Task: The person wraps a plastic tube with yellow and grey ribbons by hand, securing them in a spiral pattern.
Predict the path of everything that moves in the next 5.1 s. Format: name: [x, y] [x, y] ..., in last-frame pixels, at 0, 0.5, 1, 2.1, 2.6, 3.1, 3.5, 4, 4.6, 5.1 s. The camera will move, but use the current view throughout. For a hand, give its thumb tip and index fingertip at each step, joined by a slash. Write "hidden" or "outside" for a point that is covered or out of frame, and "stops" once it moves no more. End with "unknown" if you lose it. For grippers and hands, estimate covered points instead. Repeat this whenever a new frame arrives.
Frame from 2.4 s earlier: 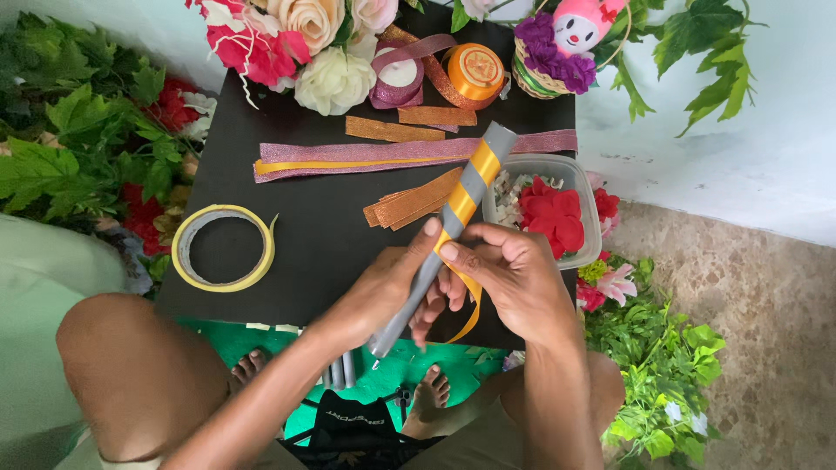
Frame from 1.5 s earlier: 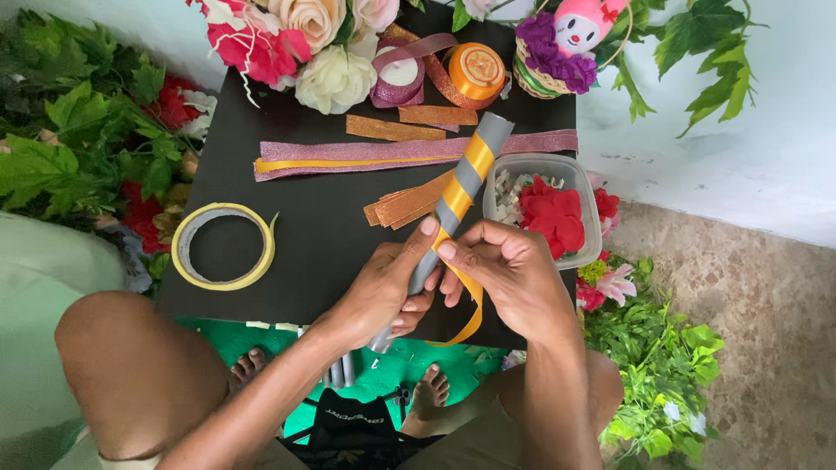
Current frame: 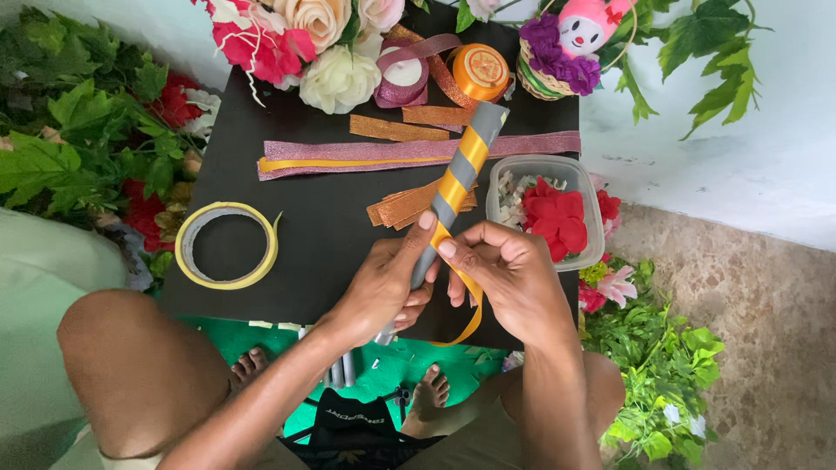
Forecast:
grey plastic tube: [441, 218] [445, 226] [450, 218] [449, 222] [455, 216] [449, 212] [452, 215] [457, 210] [452, 205] [460, 213]
yellow satin ribbon: [441, 232] [444, 234] [450, 228] [447, 233] [451, 228] [445, 229] [448, 228] [453, 221] [448, 219] [458, 220]

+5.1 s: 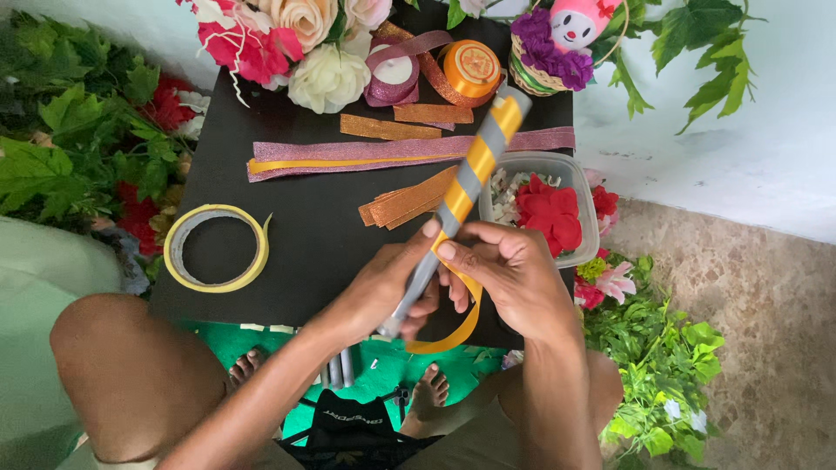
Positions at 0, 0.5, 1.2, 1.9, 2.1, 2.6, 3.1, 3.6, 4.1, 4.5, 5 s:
grey plastic tube: [452, 211] [447, 198] [451, 202] [453, 201] [451, 199] [458, 207] [456, 206] [456, 202] [468, 208] [458, 196] [458, 193]
yellow satin ribbon: [449, 218] [445, 209] [451, 204] [454, 201] [452, 199] [459, 206] [459, 202] [456, 202] [466, 208] [457, 202] [455, 201]
left hand: [435, 212]/[443, 281] [431, 217]/[431, 280] [425, 213]/[427, 286] [434, 220]/[437, 283] [431, 217]/[435, 283] [432, 221]/[434, 289] [441, 222]/[442, 281] [431, 216]/[432, 285] [437, 217]/[444, 290] [435, 222]/[435, 285] [426, 217]/[431, 286]

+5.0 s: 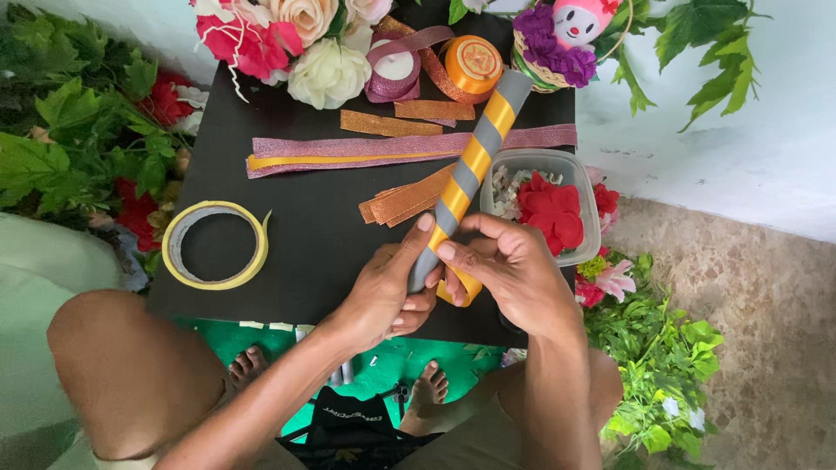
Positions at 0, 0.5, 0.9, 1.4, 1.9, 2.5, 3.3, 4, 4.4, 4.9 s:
left hand: [426, 215]/[431, 285] [443, 220]/[451, 286] [439, 223]/[444, 280] [431, 222]/[438, 275] [424, 215]/[438, 273] [424, 212]/[436, 281] [429, 214]/[434, 279] [430, 214]/[437, 288] [439, 221]/[441, 282] [427, 214]/[433, 282]
right hand: [440, 253]/[431, 245] [439, 255]/[432, 256] [441, 248]/[434, 251] [445, 250]/[442, 256] [442, 246]/[443, 260] [440, 250]/[437, 252] [441, 248]/[433, 248] [443, 254]/[437, 259] [442, 248]/[436, 249] [443, 250]/[435, 240]

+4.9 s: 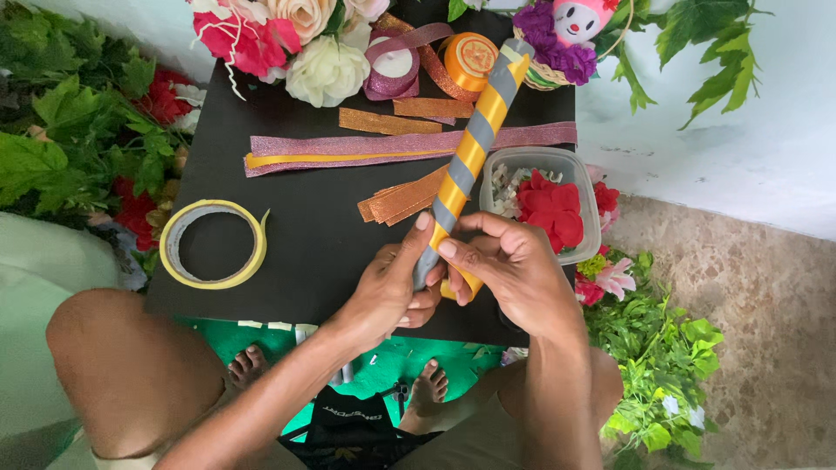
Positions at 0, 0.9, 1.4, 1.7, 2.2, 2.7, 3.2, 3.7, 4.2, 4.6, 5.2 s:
grey plastic tube: [462, 174] [464, 177] [463, 182] [466, 178] [447, 190] [380, 152] [334, 150] [335, 166] [345, 191] [342, 206] [343, 206]
yellow satin ribbon: [453, 195] [456, 197] [456, 199] [456, 198] [447, 193] [387, 168] [347, 162] [353, 178] [364, 198] [361, 209] [357, 208]
left hand: [427, 213]/[433, 281] [439, 220]/[444, 287] [430, 215]/[438, 288] [429, 216]/[439, 289] [442, 274]/[439, 256] [411, 219]/[414, 202] [412, 220]/[402, 197] [415, 226]/[401, 202] [416, 222]/[420, 210] [401, 203]/[418, 217] [406, 196]/[409, 204]
right hand: [443, 249]/[435, 239] [444, 251]/[439, 251] [443, 251]/[440, 255] [443, 254]/[441, 259] [438, 281]/[437, 278] [475, 223]/[487, 192] [418, 231]/[412, 222] [427, 223]/[425, 223] [442, 228]/[448, 209] [438, 227]/[440, 215] [430, 221]/[434, 212]

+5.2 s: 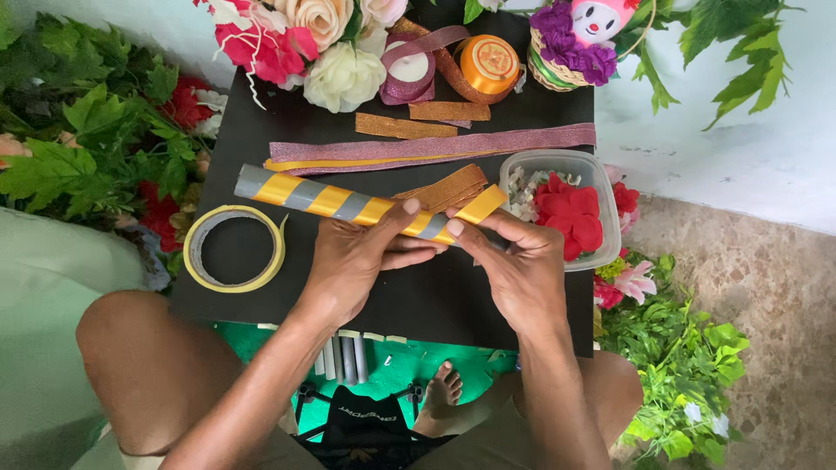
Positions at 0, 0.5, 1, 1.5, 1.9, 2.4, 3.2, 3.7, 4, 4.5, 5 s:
left hand: [423, 201]/[426, 208] [424, 213]/[425, 212] [427, 206]/[420, 215] [429, 214]/[423, 215] [429, 215]/[425, 217] [428, 219]/[424, 216] [432, 216]/[435, 219] [432, 227]/[434, 218] [434, 233]/[435, 214] [433, 222]/[431, 218] [434, 230]/[430, 217]
right hand: [447, 225]/[451, 216] [454, 228]/[453, 224] [446, 226]/[448, 219] [454, 230]/[454, 218] [457, 227]/[455, 215] [461, 225]/[457, 211] stops

